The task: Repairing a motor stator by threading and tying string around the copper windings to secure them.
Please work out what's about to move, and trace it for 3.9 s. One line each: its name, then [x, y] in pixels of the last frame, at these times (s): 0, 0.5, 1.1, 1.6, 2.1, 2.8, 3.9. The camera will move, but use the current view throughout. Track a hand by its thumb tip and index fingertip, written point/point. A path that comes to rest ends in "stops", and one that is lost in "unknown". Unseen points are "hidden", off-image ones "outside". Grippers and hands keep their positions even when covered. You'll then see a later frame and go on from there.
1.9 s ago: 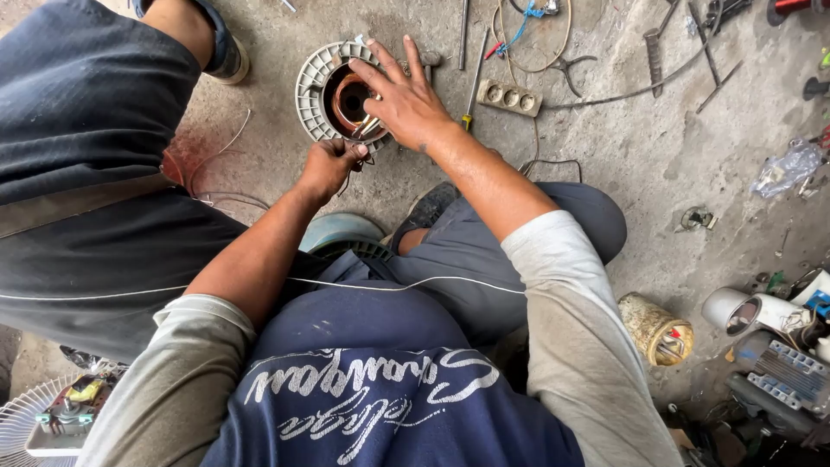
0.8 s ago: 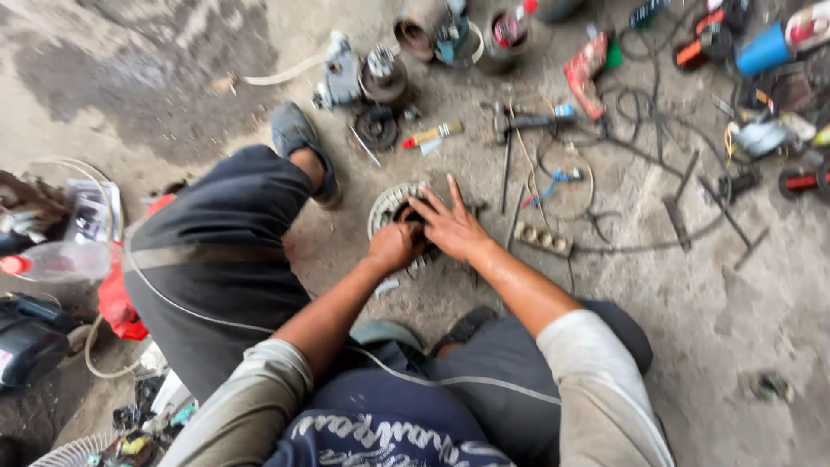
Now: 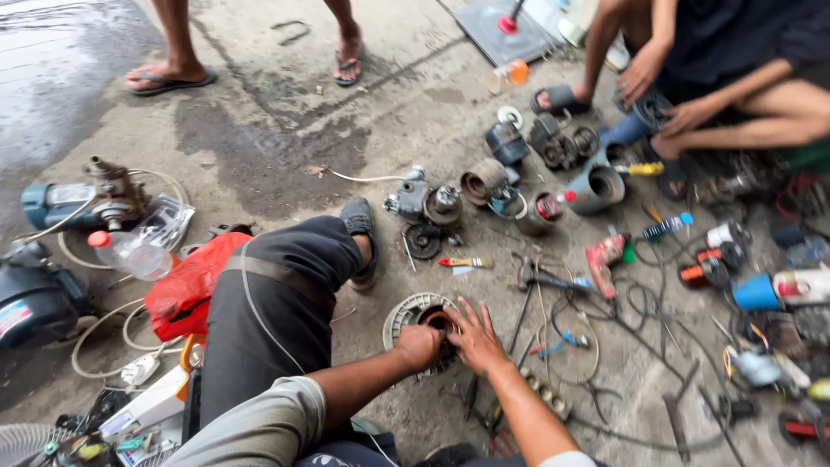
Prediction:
motor stator with copper windings: [437, 327] [439, 319] [430, 327] [435, 311] [457, 311] [469, 323] [467, 309]
white lacing string: [266, 331] [296, 303] [309, 288] [257, 346] [295, 338] [407, 438] outside
left hand: [438, 343]/[432, 350] [437, 344]/[430, 348] [432, 347]/[427, 351] [433, 331]/[434, 339] [446, 325]/[444, 330] [460, 327]/[468, 323] [553, 419]/[550, 418]
right hand: [460, 351]/[454, 342] [456, 345]/[447, 339] [444, 346]/[428, 336] [452, 327]/[450, 317] [470, 332]/[470, 323] [564, 463]/[568, 446] [549, 450]/[549, 444]

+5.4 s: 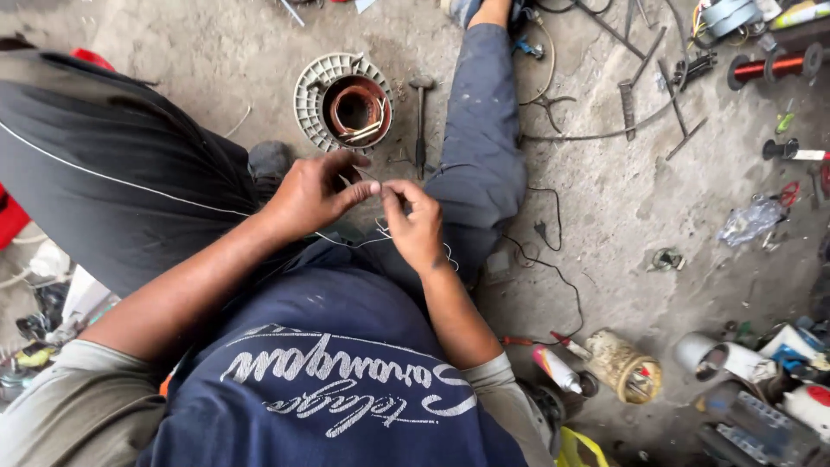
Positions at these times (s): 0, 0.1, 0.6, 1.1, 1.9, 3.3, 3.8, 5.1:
white lacing string: [340, 243] [344, 240] [336, 222] [329, 226] [329, 228] [359, 214] [355, 196] [342, 194]
thin wire threading needle: hidden [372, 185] [372, 180] [398, 180] hidden [413, 162] [400, 147] hidden
left hand: [374, 189]/[363, 168] [372, 190]/[369, 185] [350, 152]/[336, 164] [357, 103]/[379, 99] [375, 112]/[375, 111] [334, 179]/[317, 186] [346, 191]/[328, 193] [338, 147]/[345, 119]
right hand: [385, 191]/[379, 193] [379, 195]/[372, 200] [387, 195]/[380, 185] [385, 185]/[384, 180] [356, 185]/[357, 180] [413, 137]/[408, 142] [400, 125]/[396, 128] [368, 148]/[368, 135]

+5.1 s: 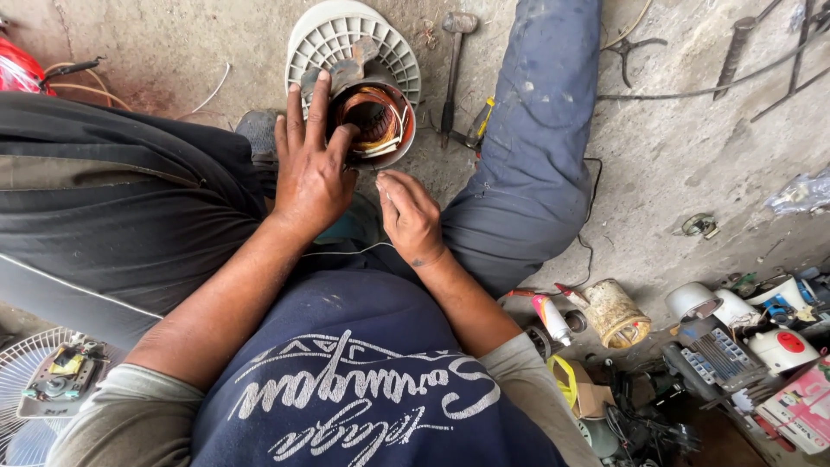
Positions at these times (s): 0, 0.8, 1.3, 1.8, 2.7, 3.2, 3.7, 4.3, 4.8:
motor stator with copper windings: [371, 125] [357, 98] [355, 113] [355, 113] [373, 108] [362, 99] [360, 110] [364, 112] [360, 105]
white lacing string: [353, 252] [368, 238] [485, 253] [496, 292] [147, 173] [126, 159] [125, 174] [140, 187] [153, 184]
left hand: [339, 165]/[346, 130] [295, 174]/[302, 151] [371, 112]/[412, 124] [199, 142]/[223, 137] [286, 146]/[273, 125] [293, 131]/[290, 136] [298, 127]/[295, 134] [328, 136]/[319, 135] [344, 134]/[324, 123]
right hand: [381, 185]/[381, 174] [365, 106]/[364, 108] [716, 356]/[793, 407] [719, 360]/[728, 368] [362, 152]/[363, 146] [345, 144]/[351, 141] [343, 147]/[344, 152] [376, 146]/[376, 143] [390, 175]/[391, 174]

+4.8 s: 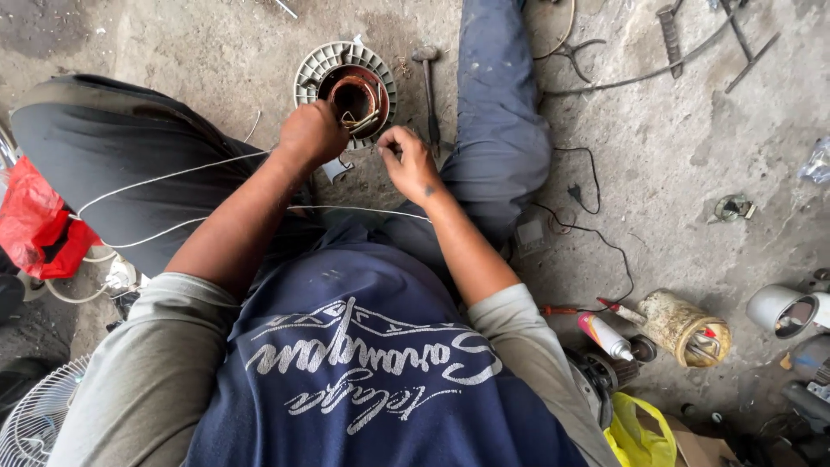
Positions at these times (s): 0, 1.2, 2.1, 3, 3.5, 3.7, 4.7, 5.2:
white lacing string: [195, 170] [189, 187] [187, 196] [181, 202] [195, 197] [193, 193] [381, 211] [379, 208]
left hand: [344, 128]/[330, 126] [358, 135]/[353, 131] [357, 136]/[346, 150] [359, 152]/[341, 159] [362, 151]/[359, 148] [358, 150]/[355, 145] [369, 149]/[361, 149] [369, 149]/[365, 149]
right hand: [382, 152]/[381, 148] [363, 125]/[360, 119] [369, 144]/[364, 138] [366, 140]/[369, 137] [367, 147]/[368, 146] [365, 140]/[367, 137] [380, 146]/[378, 150] [371, 147]/[365, 152]

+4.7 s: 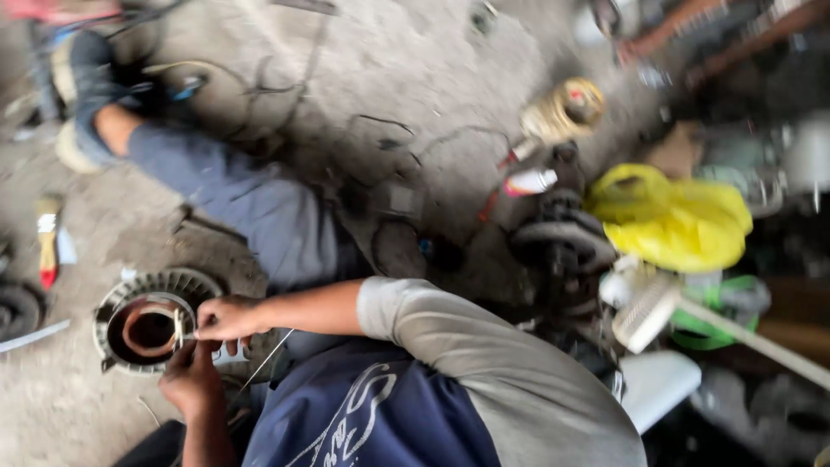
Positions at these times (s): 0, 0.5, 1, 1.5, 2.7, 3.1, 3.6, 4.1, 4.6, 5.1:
motor stator with copper windings: [152, 332] [152, 332] [152, 332] [152, 332] [131, 329] [145, 329] [152, 326] [154, 328] stops
white lacing string: [268, 357] [270, 354] outside outside outside outside outside outside outside outside
left hand: [203, 340]/[203, 344] [203, 341]/[203, 342] [200, 345]/[198, 346] [194, 344]/[200, 351] [167, 351]/[170, 356] [167, 371]/[169, 377] [162, 375]/[158, 380] [170, 366]/[167, 354] [173, 355]/[177, 361] [152, 379]/[151, 379]
right hand: [200, 334]/[208, 334] [208, 333]/[210, 340] [205, 334]/[211, 337] [215, 333]/[204, 336] [177, 350]/[180, 348] [176, 335]/[171, 334] [170, 339]/[170, 344] [175, 331]/[171, 335] [178, 325]/[159, 339] [177, 333]/[176, 334]

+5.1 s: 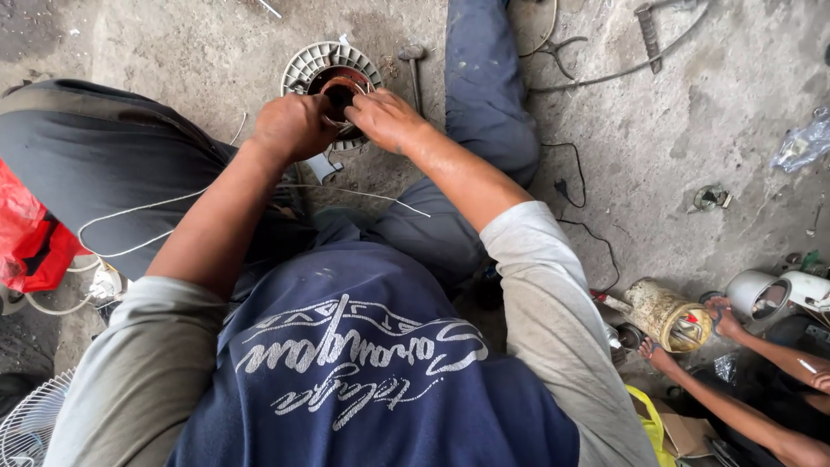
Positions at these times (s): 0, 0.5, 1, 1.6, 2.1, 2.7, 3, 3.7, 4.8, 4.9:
white lacing string: [169, 201] [352, 200] [190, 183] [193, 175] [188, 177] [192, 177] stops
left hand: [322, 123]/[317, 121] [342, 96]/[323, 111] [344, 126]/[353, 122] [341, 116]/[339, 119] [343, 120]/[349, 118] [348, 118]/[337, 122] [347, 144]/[335, 150] [334, 129]/[329, 128] [334, 147]/[350, 124] [333, 149]/[349, 121]
right hand: [363, 117]/[360, 117] [357, 110]/[362, 116] [365, 113]/[363, 110] [377, 112]/[371, 110] [382, 111]/[373, 110] [371, 110]/[374, 114] [370, 109]/[370, 110] [376, 117]/[372, 115] [377, 102]/[377, 104] [381, 102]/[383, 104]

